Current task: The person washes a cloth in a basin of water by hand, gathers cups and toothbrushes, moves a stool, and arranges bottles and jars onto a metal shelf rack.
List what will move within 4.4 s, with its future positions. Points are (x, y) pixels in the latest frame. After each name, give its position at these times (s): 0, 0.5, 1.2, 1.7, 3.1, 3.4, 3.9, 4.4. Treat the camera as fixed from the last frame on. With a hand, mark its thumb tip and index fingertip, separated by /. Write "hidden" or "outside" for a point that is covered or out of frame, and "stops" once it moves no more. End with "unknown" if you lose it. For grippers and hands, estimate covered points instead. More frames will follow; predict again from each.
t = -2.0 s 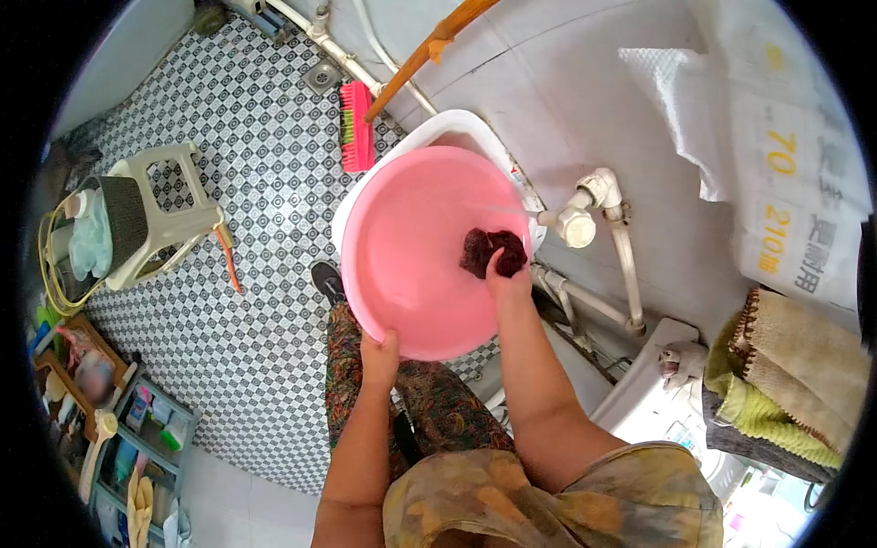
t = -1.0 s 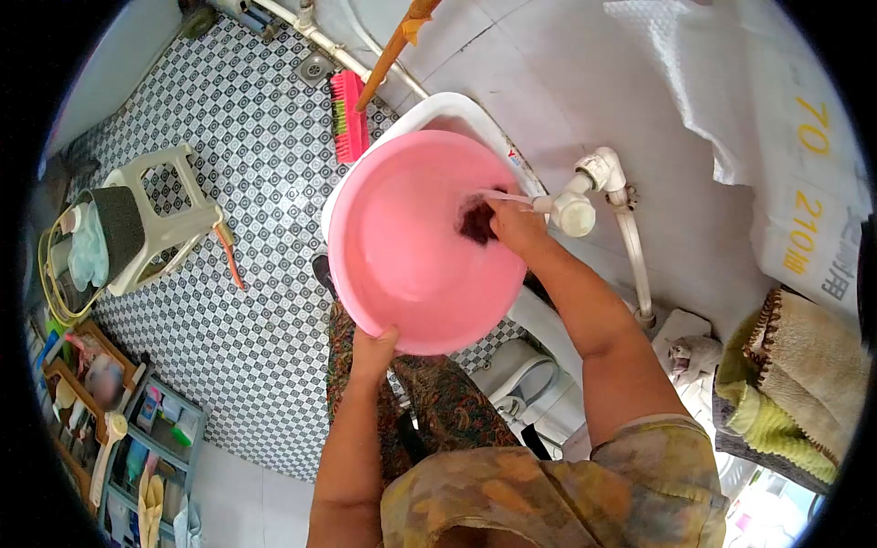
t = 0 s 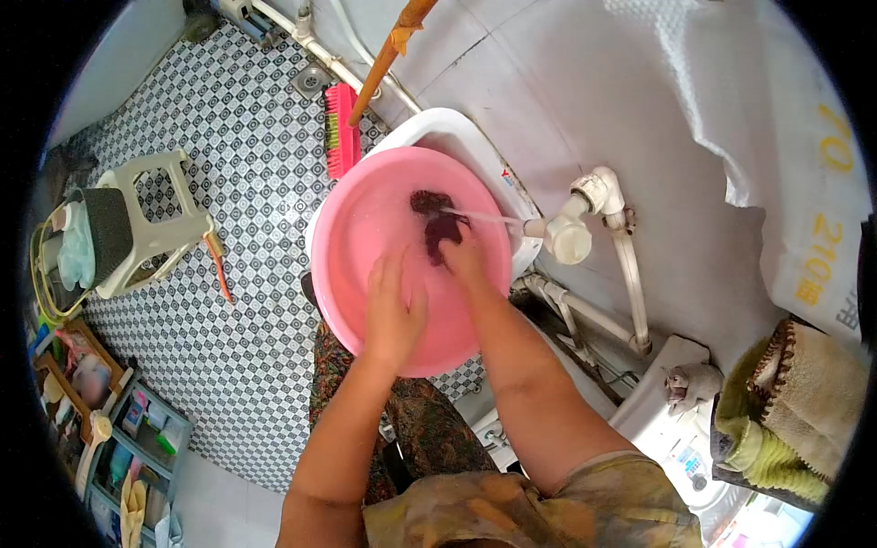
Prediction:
dark maroon cloth: (438, 225) (451, 265) (460, 244) (459, 231) (421, 214) (433, 231) (432, 268) (442, 257)
left hand: (419, 284)/(403, 244) (427, 234)/(453, 240) (445, 223)/(460, 243) (435, 214)/(414, 220) (410, 225)/(403, 196) (415, 210)/(402, 194) (423, 232)/(445, 243) (425, 222)/(431, 236)
right hand: (443, 245)/(460, 219) (478, 270)/(471, 236) (476, 235)/(471, 236) (513, 237)/(505, 229) (437, 242)/(452, 205) (454, 256)/(441, 238) (412, 278)/(430, 256) (450, 224)/(448, 226)

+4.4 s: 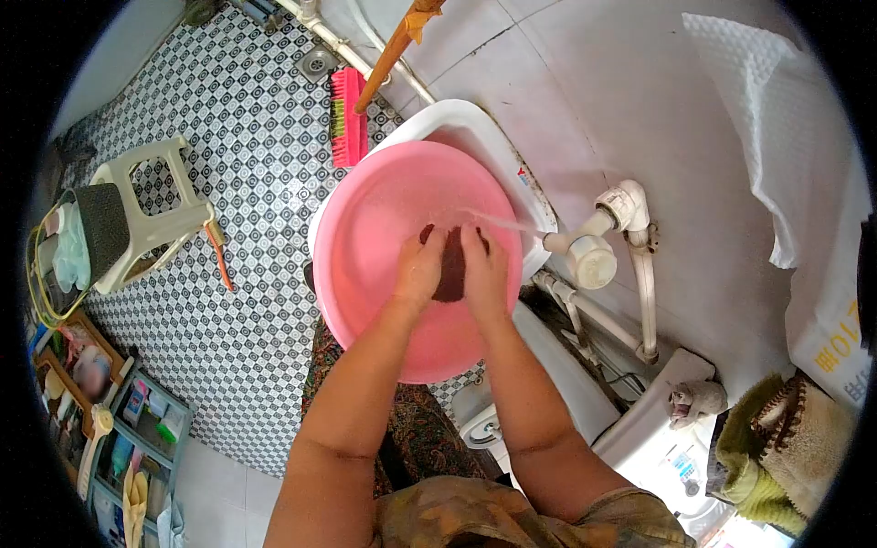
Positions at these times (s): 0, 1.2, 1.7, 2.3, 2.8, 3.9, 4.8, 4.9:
dark maroon cloth: (452, 263) (444, 267) (458, 258) (458, 272) (447, 291) (412, 317) (482, 311) (527, 308)
pink plastic basin: (418, 260) (418, 260) (418, 260) (418, 260) (418, 260) (418, 260) (437, 274) (435, 276)
left hand: (435, 225)/(441, 238) (445, 228)/(456, 240) (425, 218)/(420, 229) (431, 216)/(437, 208) (424, 269)/(459, 276) (432, 330)/(438, 318) (489, 317)/(502, 306) (544, 312)/(552, 295)
right hand: (462, 230)/(460, 231) (417, 289)/(438, 287) (483, 219)/(470, 231) (476, 307)/(475, 257) (464, 307)/(484, 270) (561, 288)/(616, 254) (497, 342)/(492, 333) (501, 342)/(493, 336)

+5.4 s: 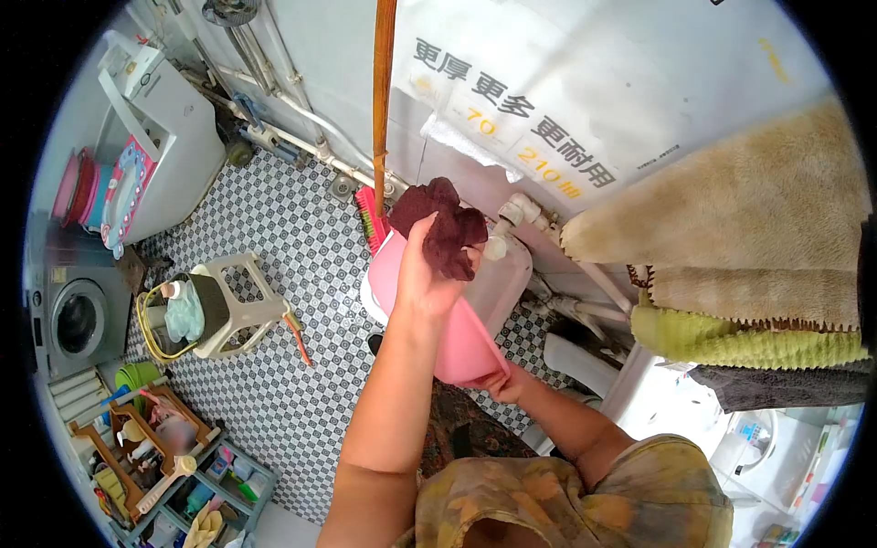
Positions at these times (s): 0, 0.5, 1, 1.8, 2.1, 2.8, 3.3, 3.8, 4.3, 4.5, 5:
dark maroon cloth: (443, 225) (406, 288) (427, 315) (396, 339) (401, 338) (403, 342) (401, 342) (395, 343) (389, 338) (396, 339) (398, 331)
pink plastic basin: (441, 315) (449, 286) (452, 282) (440, 295) (437, 296) (436, 299) (437, 297) (444, 298) (462, 301) (467, 328) (469, 324)
left hand: (436, 214)/(454, 209) (406, 284)/(414, 283) (437, 318)/(437, 314) (406, 346)/(383, 327) (411, 344)/(398, 330) (413, 350)/(396, 332) (412, 349)/(396, 331) (405, 352)/(394, 337) (395, 340)/(394, 330) (397, 333)/(410, 327) (398, 324)/(409, 323)
right hand: (487, 363)/(466, 365) (508, 327)/(505, 325) (507, 307)/(507, 307) (494, 326)/(500, 332) (488, 268)/(508, 233) (491, 264)/(496, 240) (511, 274)/(533, 255) (501, 330)/(521, 316) (536, 316)/(550, 292) (535, 305)/(535, 295) (535, 317)/(540, 306)

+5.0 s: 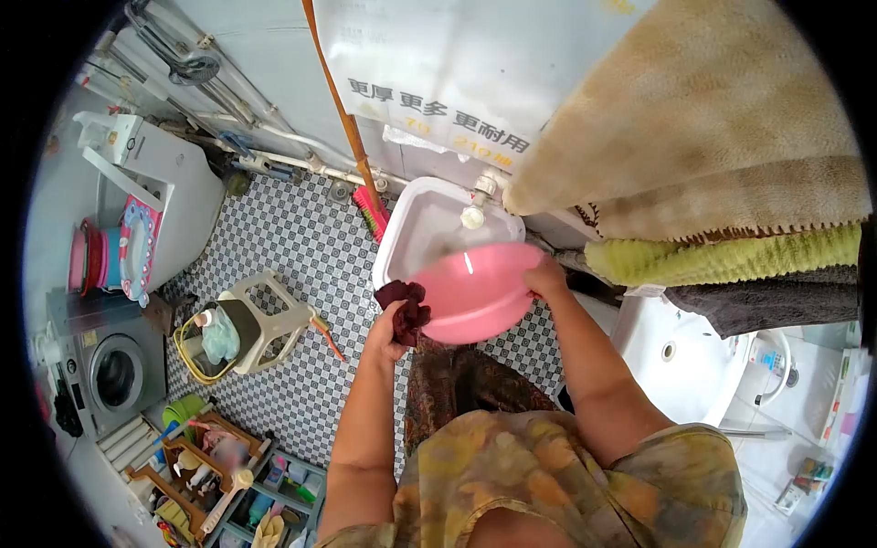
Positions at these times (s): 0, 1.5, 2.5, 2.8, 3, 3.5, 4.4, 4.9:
dark maroon cloth: (406, 307) (416, 300) (425, 309) (428, 307) (430, 302) (453, 292) (457, 270) (451, 254)
pink plastic basin: (471, 290) (446, 260) stops
left hand: (405, 300)/(414, 298) (422, 300)/(411, 296) (427, 304)/(420, 302) (426, 300)/(425, 299) (419, 293)/(429, 293) (442, 300)/(447, 285) (431, 301)/(429, 276) (412, 320)/(407, 303)
right hand: (527, 273)/(532, 262) (466, 233)/(478, 207) (475, 231)/(475, 210) (476, 230)/(473, 207) (475, 228)/(471, 200) (460, 292)/(459, 273) (490, 286)/(482, 259) (506, 293)/(502, 279)

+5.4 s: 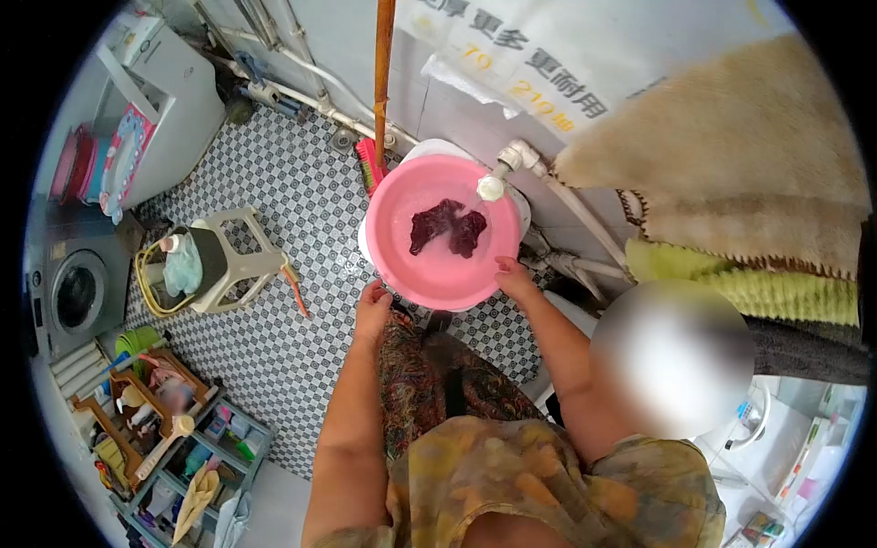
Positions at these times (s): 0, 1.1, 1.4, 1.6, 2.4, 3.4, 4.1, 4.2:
dark maroon cloth: (448, 226) (455, 238) (462, 249) (452, 232) (429, 234) (450, 244) (434, 225) (428, 226)
left hand: (388, 295)/(380, 279) (424, 236)/(416, 233) (418, 207)/(434, 214) (412, 204)/(413, 206) (415, 225)/(410, 220) (435, 217)/(443, 227) (421, 230)/(414, 218) (418, 223)/(413, 214)
right hand: (496, 277)/(495, 260) (488, 246)/(475, 246) (494, 241)/(475, 245) (490, 239)/(482, 236) (442, 243)/(444, 230) (456, 214)/(449, 227) (450, 245)/(448, 233) (443, 247)/(439, 236)

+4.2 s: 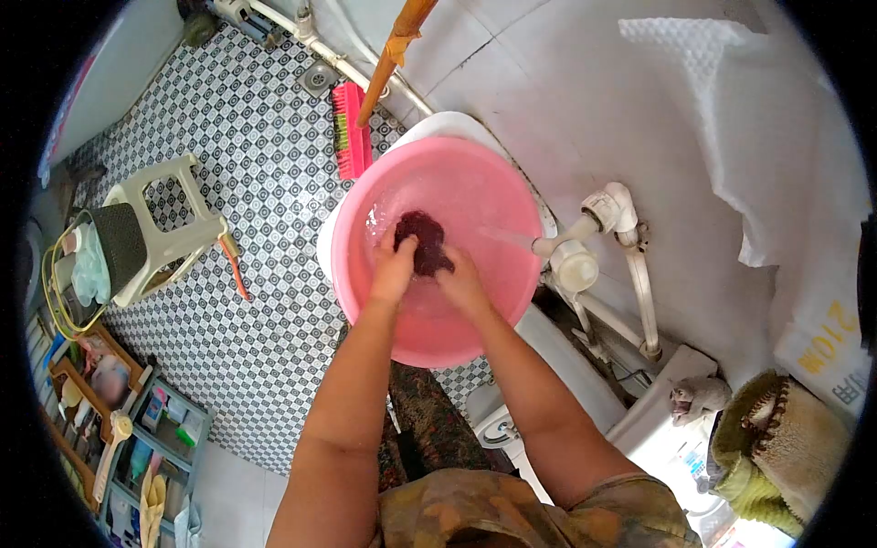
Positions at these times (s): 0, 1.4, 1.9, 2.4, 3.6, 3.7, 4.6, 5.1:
dark maroon cloth: (423, 241) (449, 244) (469, 265) (476, 288) (504, 410) (507, 401) (579, 414) (579, 414)
white plastic faucet knob: (575, 270) (575, 270) (575, 270) (577, 272) (617, 316) (617, 316) hidden hidden
left hand: (412, 238)/(404, 219) (408, 237)/(396, 223) (426, 267)/(427, 237) (451, 325)/(455, 297) (449, 442)/(450, 436) (416, 390)/(430, 348) (593, 444)/(567, 372) (588, 439)/(591, 414)
right hand: (438, 274)/(434, 254) (510, 269)/(515, 254) (575, 287)/(585, 244) (557, 285)/(594, 263) (523, 400)/(527, 352) (556, 421)/(558, 369) (698, 375)/(643, 361) (626, 311)/(606, 294)

